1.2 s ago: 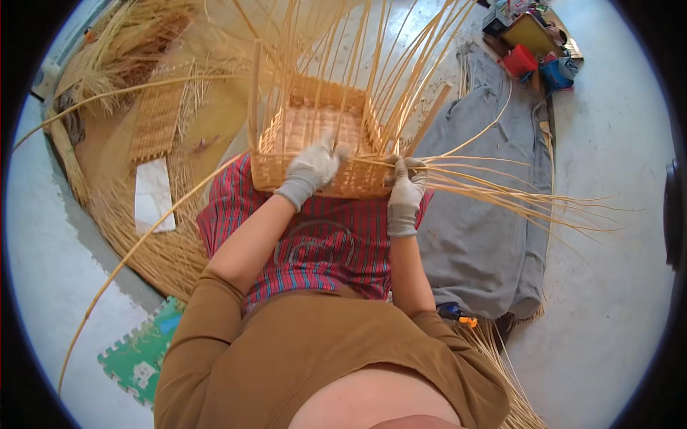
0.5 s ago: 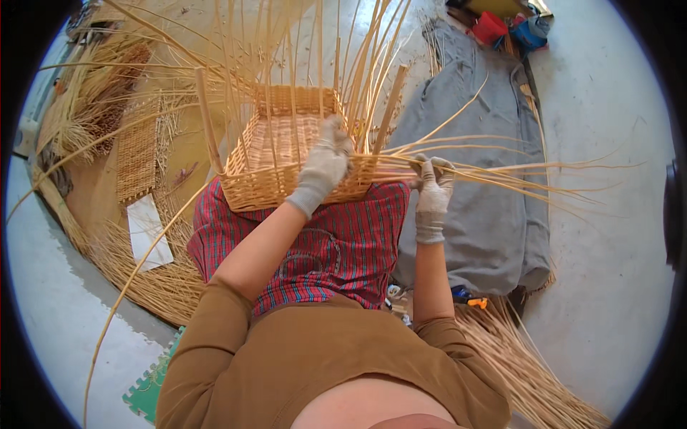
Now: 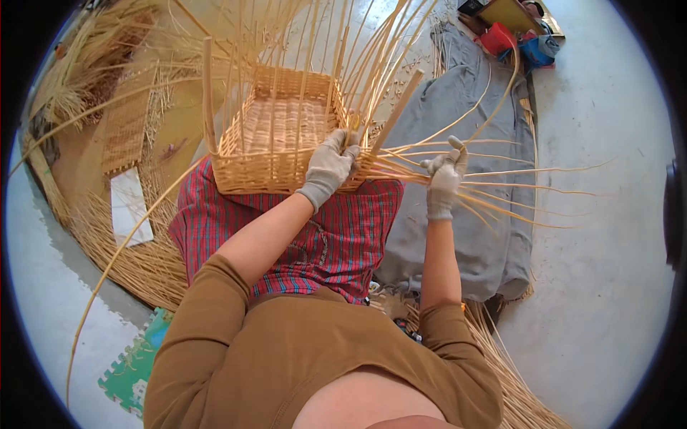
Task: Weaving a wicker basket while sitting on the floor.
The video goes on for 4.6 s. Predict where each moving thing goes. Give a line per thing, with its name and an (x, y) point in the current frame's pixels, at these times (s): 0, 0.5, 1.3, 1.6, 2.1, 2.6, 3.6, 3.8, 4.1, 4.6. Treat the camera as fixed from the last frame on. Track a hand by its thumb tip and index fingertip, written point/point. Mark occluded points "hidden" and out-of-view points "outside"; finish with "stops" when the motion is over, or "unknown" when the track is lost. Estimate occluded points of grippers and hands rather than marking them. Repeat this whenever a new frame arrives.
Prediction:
long wicker weaving strand: (120, 251) (120, 251) (120, 251) (177, 285) (360, 111) (313, 72) hidden hidden hidden hidden
left hand: (359, 147)/(356, 139) (323, 155)/(327, 141) (177, 163)/(198, 155) (181, 152)/(212, 155) (254, 162)/(238, 154) (257, 160)/(238, 155) (293, 152)/(284, 158) (293, 150)/(285, 157) (308, 136)/(312, 126) (333, 145)/(332, 141)
right hand: (450, 150)/(453, 137) (382, 143)/(392, 132) (365, 124)/(402, 123) (192, 278)/(185, 265) (317, 148)/(314, 149) (273, 126)/(266, 113) (308, 90)/(326, 56) (365, 126)/(390, 108) (390, 160)/(393, 158) (380, 162)/(397, 148)

